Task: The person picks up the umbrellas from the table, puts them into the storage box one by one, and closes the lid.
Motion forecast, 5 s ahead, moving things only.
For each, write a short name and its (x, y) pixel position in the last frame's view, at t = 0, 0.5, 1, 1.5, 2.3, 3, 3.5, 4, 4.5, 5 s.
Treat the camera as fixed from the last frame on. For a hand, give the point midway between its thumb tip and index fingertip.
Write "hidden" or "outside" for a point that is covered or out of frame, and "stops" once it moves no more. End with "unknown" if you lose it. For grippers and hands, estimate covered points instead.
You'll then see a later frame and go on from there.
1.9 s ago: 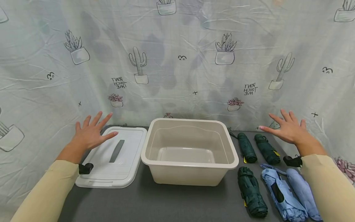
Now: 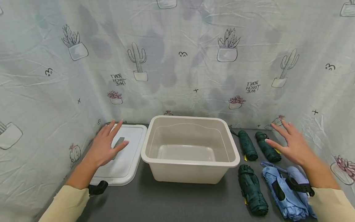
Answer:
tightly rolled lavender-blue umbrella: (303, 192) (303, 192) (303, 192) (303, 192) (303, 192) (303, 192) (304, 192) (304, 192) (304, 190) (302, 181)
left hand: (121, 132) (130, 138) (139, 141) (142, 140) stops
right hand: (270, 133) (274, 143) (282, 155) (285, 169) (289, 174) (293, 185) (294, 190) (295, 191) (295, 190) (293, 179)

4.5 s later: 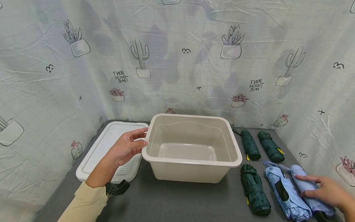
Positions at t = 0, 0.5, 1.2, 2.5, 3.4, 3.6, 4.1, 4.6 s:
tightly rolled lavender-blue umbrella: (311, 189) (308, 180) (291, 162) (252, 139) (222, 129) (215, 128) (200, 130) (189, 134)
right hand: (299, 189) (297, 178) (280, 158) (244, 134) (214, 122) (208, 121) (193, 123) (181, 128)

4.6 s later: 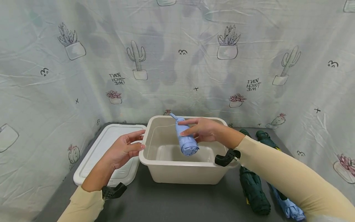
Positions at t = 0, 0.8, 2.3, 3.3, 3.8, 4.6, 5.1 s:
tightly rolled lavender-blue umbrella: (186, 136) (174, 143) (162, 155) stops
right hand: (178, 129) (166, 138) (160, 153) (171, 138) (185, 126) (216, 127) (237, 136)

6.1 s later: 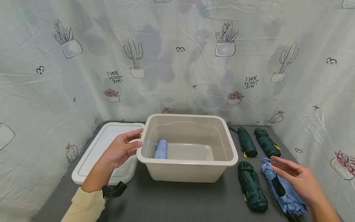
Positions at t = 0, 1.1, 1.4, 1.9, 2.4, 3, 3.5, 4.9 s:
loosely folded light blue umbrella: (283, 188) (283, 188) (283, 188) (282, 189) (281, 189) (281, 190) (280, 189) (274, 168)
right hand: (273, 164) (277, 178) (276, 178) (272, 179) (270, 180) (270, 180) (269, 180) (265, 158)

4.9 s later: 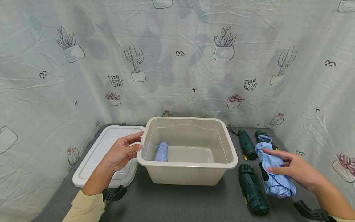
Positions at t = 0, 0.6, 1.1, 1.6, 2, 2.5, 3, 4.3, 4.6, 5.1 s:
loosely folded light blue umbrella: (274, 170) (264, 159) (257, 149) (249, 143) (242, 140) (233, 136) (223, 134) (190, 137) (185, 141) (180, 146)
right hand: (266, 159) (257, 148) (250, 140) (242, 133) (233, 129) (224, 125) (214, 123) (181, 130) (178, 133) (173, 138)

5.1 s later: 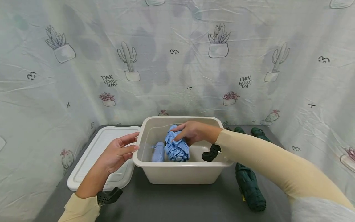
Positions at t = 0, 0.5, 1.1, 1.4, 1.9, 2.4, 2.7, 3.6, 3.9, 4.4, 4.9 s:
loosely folded light blue umbrella: (176, 145) (173, 149) (171, 153) stops
right hand: (170, 138) (166, 144) (167, 149) (166, 148) (168, 145) (172, 134) (176, 130) (200, 124) (215, 128) (239, 138) (242, 152)

